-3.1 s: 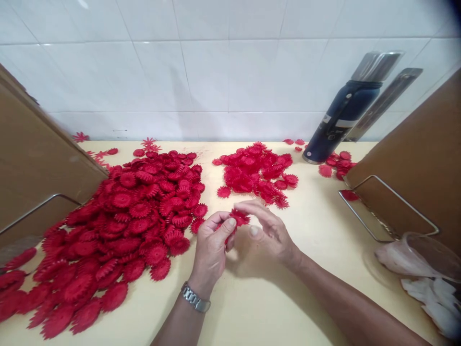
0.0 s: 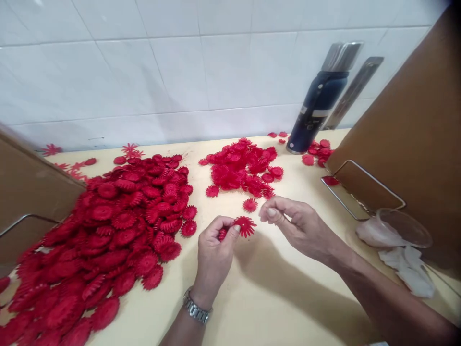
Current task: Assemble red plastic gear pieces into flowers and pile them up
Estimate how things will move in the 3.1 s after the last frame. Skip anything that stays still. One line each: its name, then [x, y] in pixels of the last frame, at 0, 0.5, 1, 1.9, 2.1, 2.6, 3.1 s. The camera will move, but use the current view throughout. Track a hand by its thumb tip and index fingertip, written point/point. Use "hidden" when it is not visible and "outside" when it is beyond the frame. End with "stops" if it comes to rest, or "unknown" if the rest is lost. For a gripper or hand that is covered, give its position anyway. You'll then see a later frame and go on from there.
red plastic gear-shaped flower pieces: [243, 227] [239, 220] [237, 224] [232, 227] [235, 227] [238, 225] [238, 229]
left hand: [238, 226]/[237, 231] [229, 222]/[231, 224] [230, 222]/[235, 226] [237, 226]/[238, 240] [239, 227]/[239, 241] [238, 224]/[240, 235] [238, 225]/[238, 232]
right hand: [264, 215]/[262, 221] [240, 217]/[242, 224] [240, 220]/[244, 226] [238, 222]/[248, 235] [237, 223]/[247, 236] [241, 216]/[249, 229] [239, 221]/[241, 227]

